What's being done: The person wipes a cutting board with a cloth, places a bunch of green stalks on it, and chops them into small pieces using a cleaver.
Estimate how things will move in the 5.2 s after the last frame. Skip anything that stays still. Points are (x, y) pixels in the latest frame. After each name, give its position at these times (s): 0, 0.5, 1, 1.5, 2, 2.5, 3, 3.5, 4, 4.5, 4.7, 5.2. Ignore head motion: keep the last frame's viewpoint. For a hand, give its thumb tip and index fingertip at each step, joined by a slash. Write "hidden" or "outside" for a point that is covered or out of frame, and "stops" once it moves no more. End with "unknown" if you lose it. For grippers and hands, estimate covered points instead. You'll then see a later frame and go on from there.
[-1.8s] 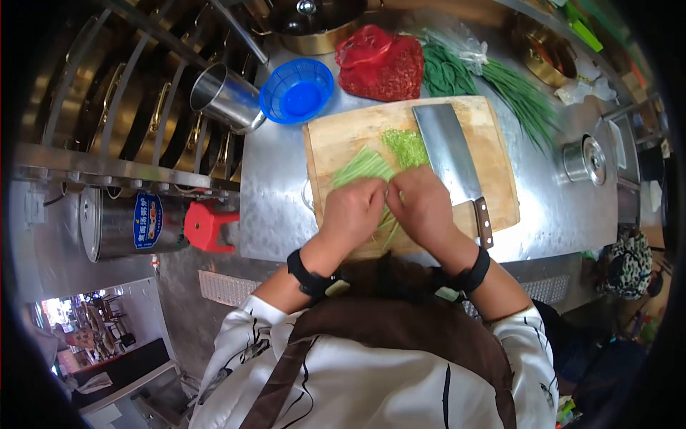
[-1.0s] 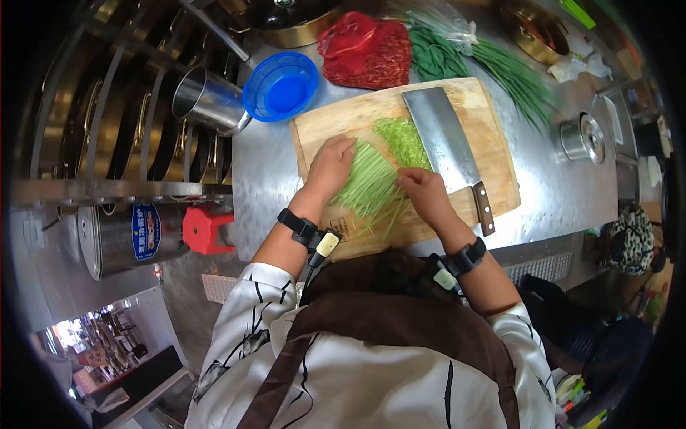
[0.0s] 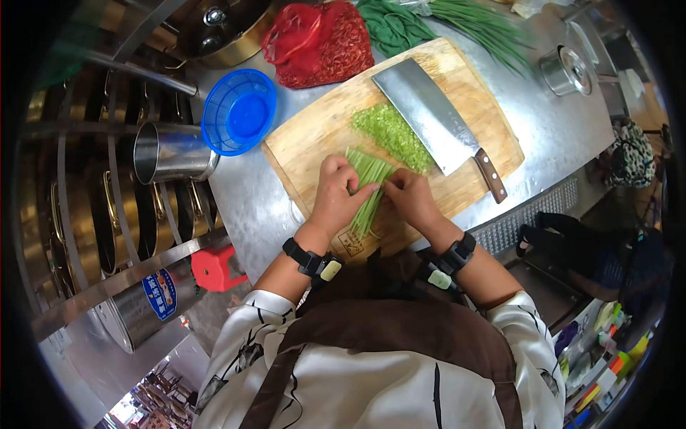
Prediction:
steel cleaver with wooden handle: (429, 120) (429, 120) (429, 120) (428, 119) (435, 122) (383, 154) (386, 153) (386, 166) (359, 147) (386, 164) (386, 164) (351, 140)
left hand: (373, 189)/(350, 190) (348, 163)/(331, 154) (382, 198)/(346, 151) (383, 192)/(342, 153) (385, 191)/(334, 155) (384, 194)/(339, 159) (379, 193)/(341, 161) (376, 193)/(343, 160) (362, 189)/(342, 162) (372, 188)/(343, 162) (377, 189)/(342, 161) (364, 191)/(340, 160)
right hand: (382, 183)/(388, 190) (383, 184)/(386, 189) (390, 176)/(386, 189) (473, 157)/(477, 134) (474, 176)/(474, 162) (445, 199)/(437, 178) (446, 204)/(440, 188) (453, 211)/(447, 195) (411, 182)/(418, 180) (451, 211)/(455, 204) (451, 210)/(456, 204) (405, 182)/(410, 180)

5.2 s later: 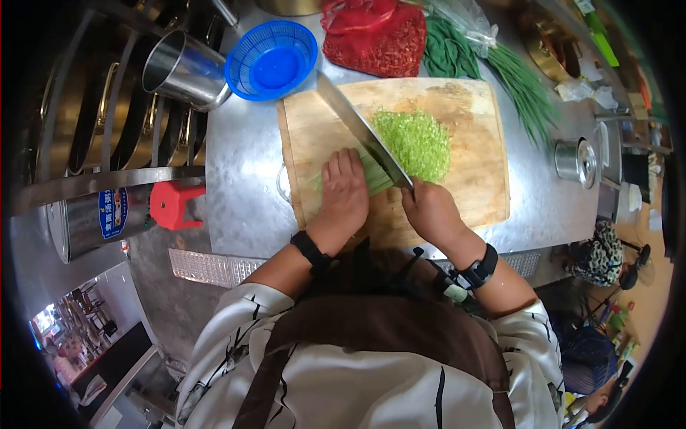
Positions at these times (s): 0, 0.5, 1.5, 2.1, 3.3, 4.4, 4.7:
steel cleaver with wooden handle: (367, 134) (388, 170) (383, 140) (380, 175) (386, 176) (387, 181) (376, 173)
left hand: (359, 186)/(351, 149) (365, 184)/(352, 152) (361, 187)/(349, 149) (372, 192)/(351, 152) (374, 203)/(344, 152) stops
right hand: (405, 194)/(409, 194) (434, 235)/(441, 235) (420, 207)/(424, 204) (438, 240)/(440, 231) (434, 240)/(440, 240) (435, 245)/(442, 247) (423, 236)/(430, 237)

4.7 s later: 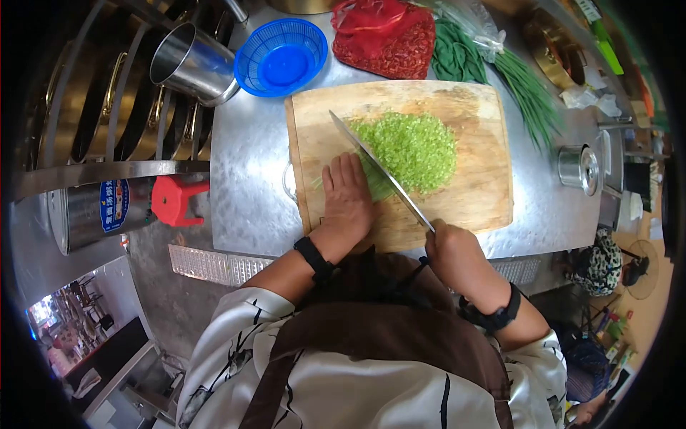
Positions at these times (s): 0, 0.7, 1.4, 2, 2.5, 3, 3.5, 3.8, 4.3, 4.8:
steel cleaver with wooden handle: (384, 173) (386, 179) (364, 145) (390, 183) (361, 161) (384, 170) (379, 178) (362, 147) (388, 180) (382, 185)
left hand: (378, 202)/(352, 156) (380, 202)/(348, 156) (377, 203)/(350, 157) (378, 205)/(344, 159) (375, 204)/(348, 161) (378, 214)/(345, 163) (372, 208)/(345, 164) (375, 204)/(344, 160) (378, 218)/(343, 165) (371, 210)/(346, 167)
right hand: (429, 237)/(435, 239) (434, 242)/(442, 243) (402, 202)/(411, 205) (436, 247)/(443, 246) (407, 218)/(416, 220) (430, 237)/(437, 236) (426, 242)/(434, 242) (399, 206)/(408, 208) (432, 246)/(439, 246) (430, 248)/(438, 247)

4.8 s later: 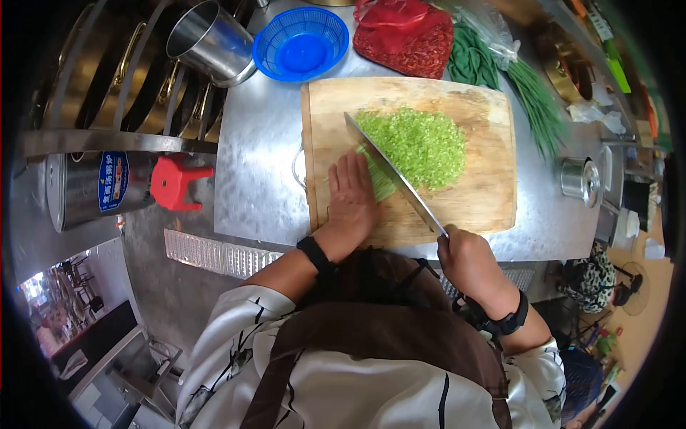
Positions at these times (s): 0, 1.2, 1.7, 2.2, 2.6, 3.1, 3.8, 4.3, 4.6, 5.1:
steel cleaver with wooden handle: (396, 177) (372, 150) (390, 166) (393, 173) (394, 175) (389, 168) (394, 176) (393, 176) (370, 154) (414, 148)
right hand: (439, 242)/(446, 242) (411, 212)/(419, 215) (431, 235)/(439, 237) (438, 243)/(446, 244) (440, 243)/(448, 245) (431, 231)/(438, 233) (435, 243)/(442, 246) (435, 243)/(443, 244) (409, 215)/(416, 216) (439, 207)/(445, 212)

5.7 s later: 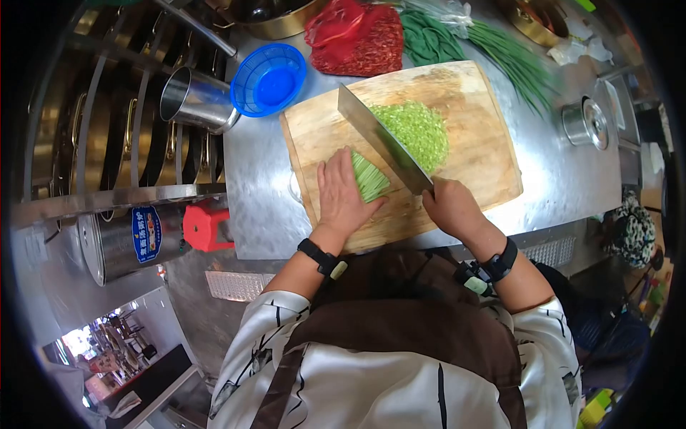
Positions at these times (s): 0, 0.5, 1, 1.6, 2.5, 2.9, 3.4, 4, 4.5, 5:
steel cleaver with wooden handle: (386, 144) (385, 143) (384, 143) (385, 144) (377, 148) (359, 165) (364, 161) stops
left hand: (384, 199)/(347, 147) (380, 197)/(364, 175) (349, 162)/(343, 140) (380, 225)/(371, 188) (373, 199)/(360, 181) (367, 198)/(357, 183) (370, 199)/(358, 180) (373, 200)/(360, 190) (369, 199)/(361, 184) (362, 190)/(350, 185)
right hand: (426, 191)/(434, 196) (425, 192)/(433, 195) (425, 193)/(432, 197) (424, 192)/(433, 195) (419, 200)/(427, 202) (408, 214)/(415, 212) (412, 208)/(421, 208) stops

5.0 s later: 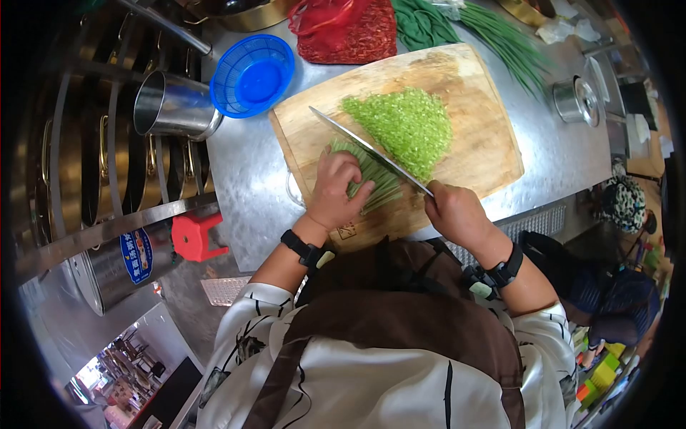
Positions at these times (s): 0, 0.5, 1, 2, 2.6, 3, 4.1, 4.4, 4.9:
left hand: (371, 187)/(359, 183) (330, 161)/(337, 147) (334, 167)/(342, 134) (326, 169)/(326, 162) (385, 203)/(362, 154) (385, 194)/(363, 161) (377, 193)/(366, 176) (379, 194)/(364, 177) (385, 204)/(350, 148)

